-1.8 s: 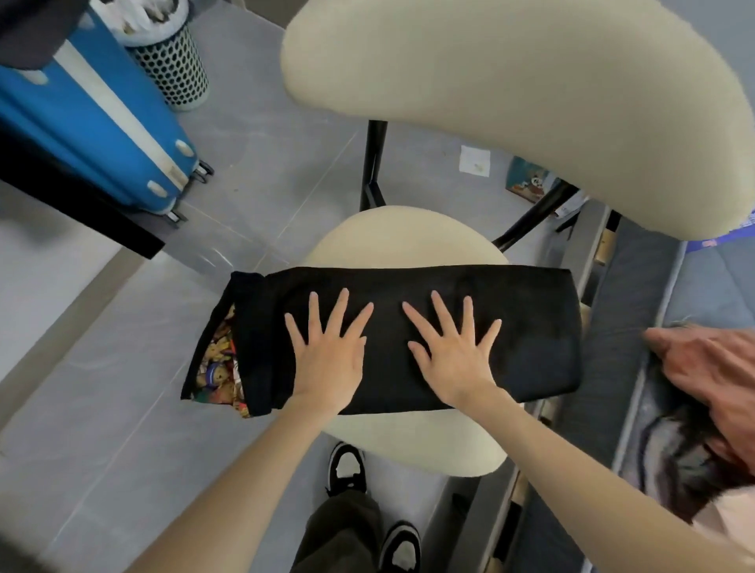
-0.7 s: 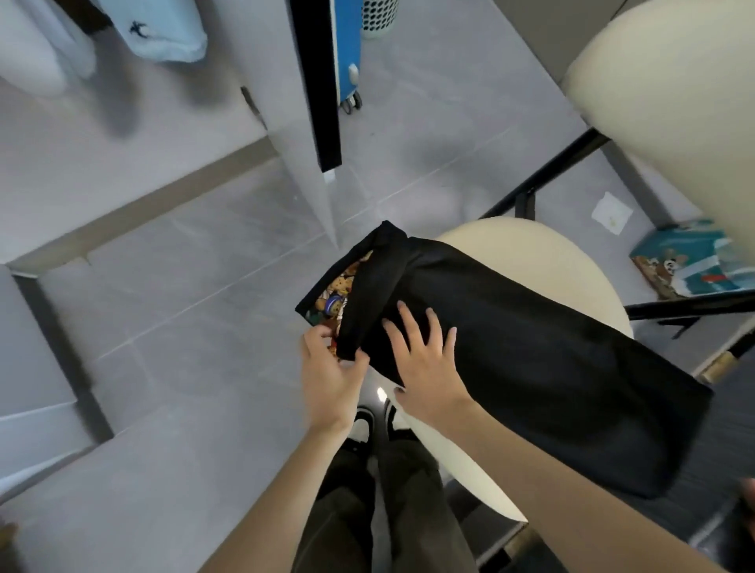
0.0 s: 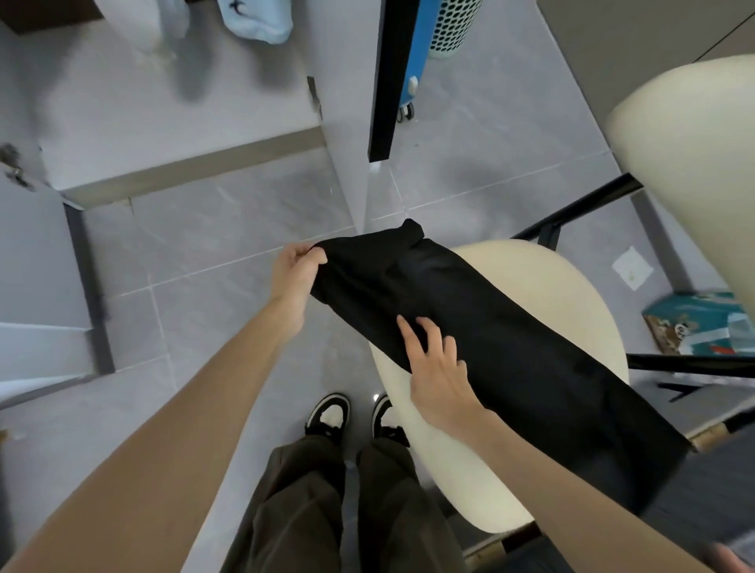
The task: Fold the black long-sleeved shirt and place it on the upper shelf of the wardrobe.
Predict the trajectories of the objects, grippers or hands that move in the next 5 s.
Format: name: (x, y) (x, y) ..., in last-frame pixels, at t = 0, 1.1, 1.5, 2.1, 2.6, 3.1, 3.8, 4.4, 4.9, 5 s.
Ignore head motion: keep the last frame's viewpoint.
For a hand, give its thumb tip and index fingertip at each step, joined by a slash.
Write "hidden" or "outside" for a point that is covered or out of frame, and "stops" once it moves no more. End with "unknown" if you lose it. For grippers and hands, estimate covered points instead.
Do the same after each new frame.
black long-sleeved shirt: (501, 348) (469, 360) (474, 362) (476, 371) (506, 357) outside (550, 429) (529, 365) (533, 346) (539, 348)
left hand: (322, 258)/(323, 255) (378, 201)/(377, 225) (350, 239)/(333, 225) (421, 361)/(395, 371) (423, 313)/(406, 314) outside/(659, 11) (520, 426)/(485, 404) (504, 301)/(475, 310) (517, 280)/(488, 251) (520, 283)/(523, 232)
right hand: (419, 370)/(404, 311) (435, 275)/(449, 263) (444, 287)/(447, 245) (463, 306)/(485, 290) (501, 276)/(498, 285) outside (615, 492)/(565, 468) (603, 365)/(565, 372) (580, 367)/(616, 334) (593, 367)/(652, 337)

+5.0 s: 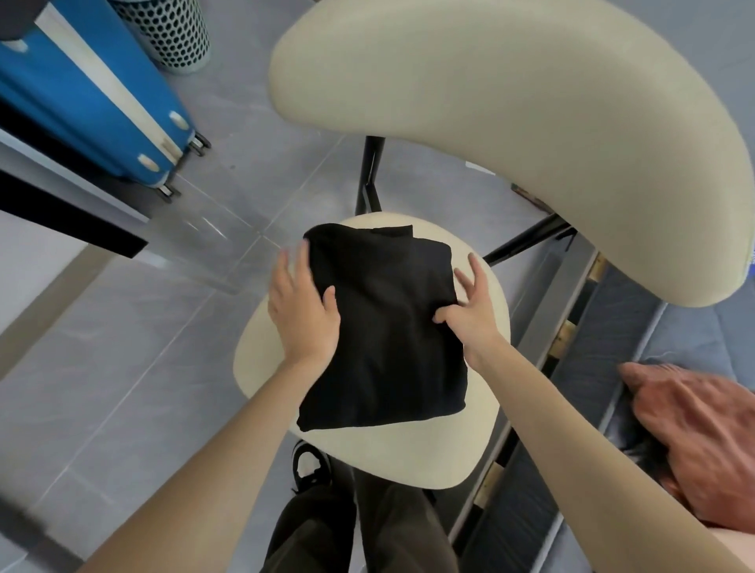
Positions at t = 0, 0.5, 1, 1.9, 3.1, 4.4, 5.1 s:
black long-sleeved shirt: (382, 328) (375, 330) (378, 327) (330, 380) hidden hidden hidden
left hand: (331, 284)/(301, 240) (356, 289)/(352, 256) (335, 317)/(311, 286) (254, 383)/(203, 352) unknown
right hand: (435, 313)/(468, 254) (387, 292)/(391, 257) (406, 309)/(427, 273) (356, 367)/(381, 294) unknown

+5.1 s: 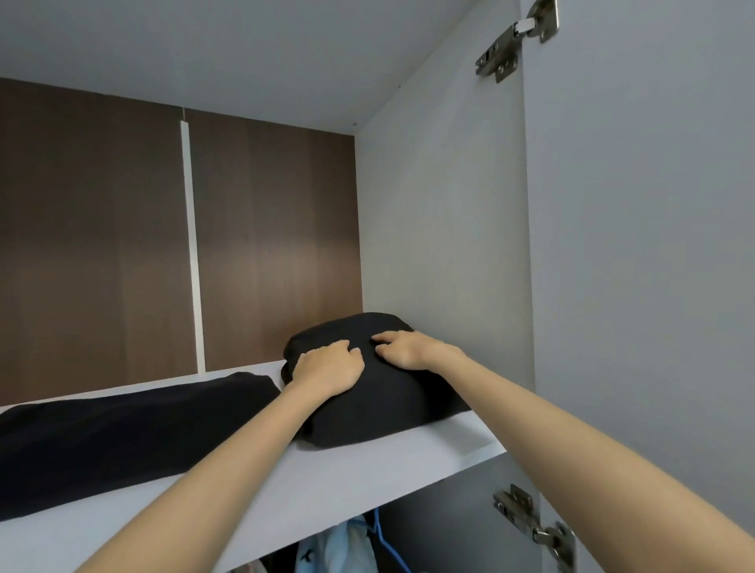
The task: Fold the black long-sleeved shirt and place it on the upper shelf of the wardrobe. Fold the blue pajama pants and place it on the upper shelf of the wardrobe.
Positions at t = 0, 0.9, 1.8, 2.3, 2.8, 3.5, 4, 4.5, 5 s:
black long-sleeved shirt: (372, 380) (403, 379) stops
left hand: (353, 345)/(347, 333) (423, 390)/(401, 334) unknown
right hand: (378, 344)/(370, 335) (507, 387)/(478, 358) unknown

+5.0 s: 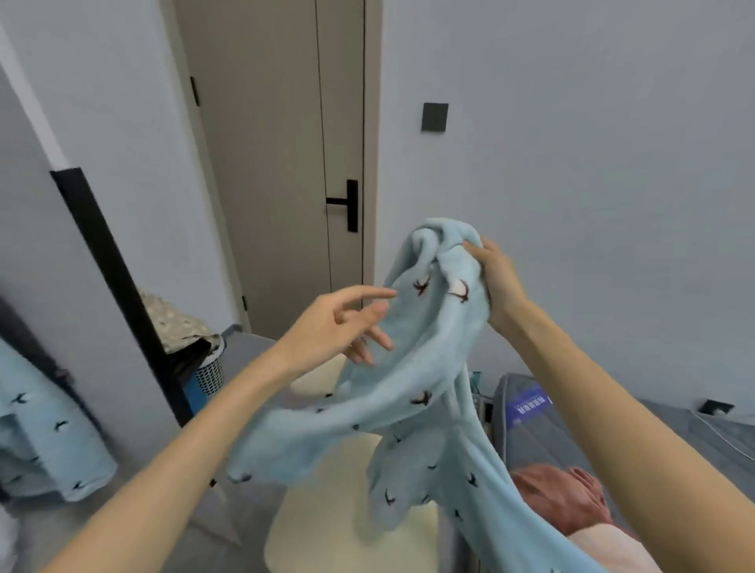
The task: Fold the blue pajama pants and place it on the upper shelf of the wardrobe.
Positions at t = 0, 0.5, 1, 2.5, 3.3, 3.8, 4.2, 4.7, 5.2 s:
light blue pajama pants: (419, 396) (300, 395) (223, 470) (82, 436) outside outside outside outside outside
left hand: (386, 304)/(396, 293) (248, 360)/(235, 331) (248, 293)/(246, 282) (50, 315)/(52, 313) outside outside outside outside outside
right hand: (454, 249)/(446, 243) (341, 249)/(349, 251) (280, 341)/(291, 329) (196, 251)/(201, 247) outside outside outside outside (80, 342)/(56, 325)

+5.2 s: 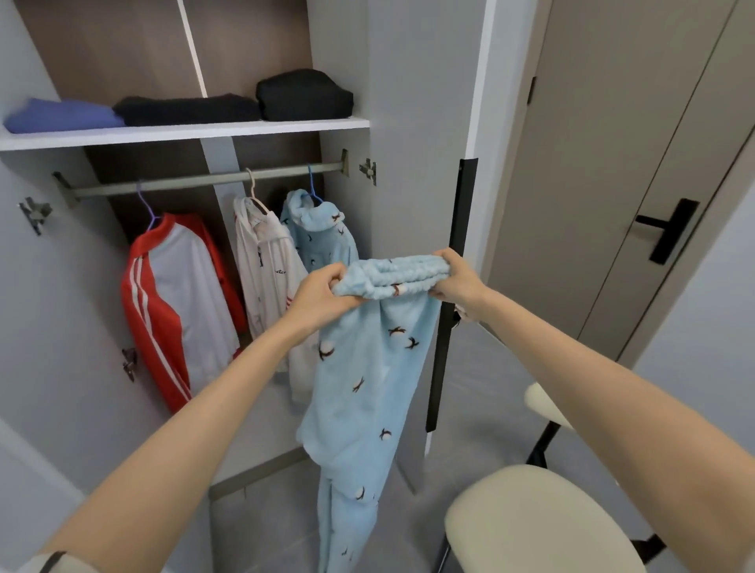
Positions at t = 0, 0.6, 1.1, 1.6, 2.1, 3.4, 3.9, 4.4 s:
light blue pajama pants: (363, 402) (546, 413) (729, 554) outside (581, 541) (568, 561) (576, 560) (558, 564)
left hand: (365, 300)/(345, 296) (583, 348)/(563, 334) outside outside outside/(606, 561) (619, 558)/(609, 522) (649, 569)/(637, 530) outside/(606, 567)
right hand: (436, 288)/(429, 270) (632, 326)/(619, 309) outside outside (657, 539)/(632, 522) outside outside outside

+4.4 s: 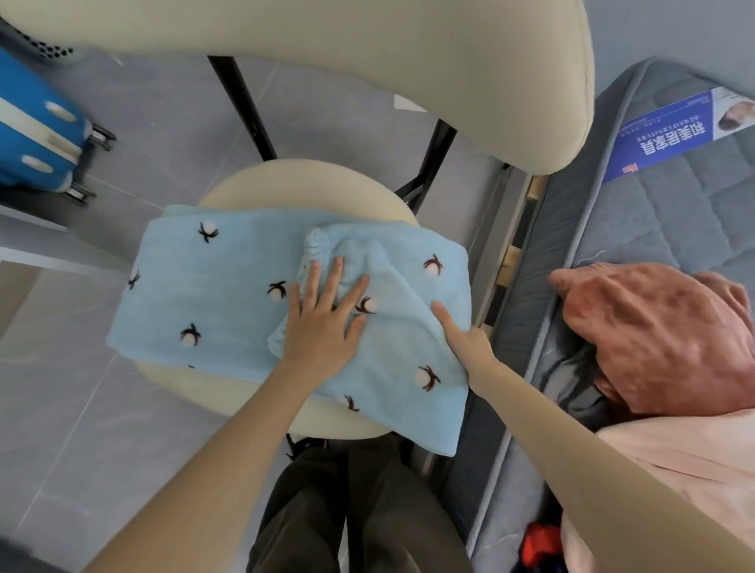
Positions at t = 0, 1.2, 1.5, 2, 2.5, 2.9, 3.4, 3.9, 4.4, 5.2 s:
light blue pajama pants: (301, 313) (239, 325) (246, 316) (257, 317) (342, 337) (204, 351) (220, 346) (207, 344) (183, 351) hidden
left hand: (361, 312)/(361, 271) (201, 297)/(221, 290) (273, 343)/(266, 298) (252, 317)/(243, 273) (335, 341)/(337, 303) (123, 309)/(166, 316) (188, 336)/(176, 295) (155, 320)/(113, 279) (134, 324)/(81, 286) unknown
right hand: (433, 302)/(436, 327) (268, 303)/(269, 267) (291, 341)/(299, 291) (331, 324)/(392, 297) (383, 311)/(460, 255) (172, 331)/(160, 323) (237, 359)/(258, 307) (239, 326)/(297, 275) (199, 323)/(243, 251) unknown

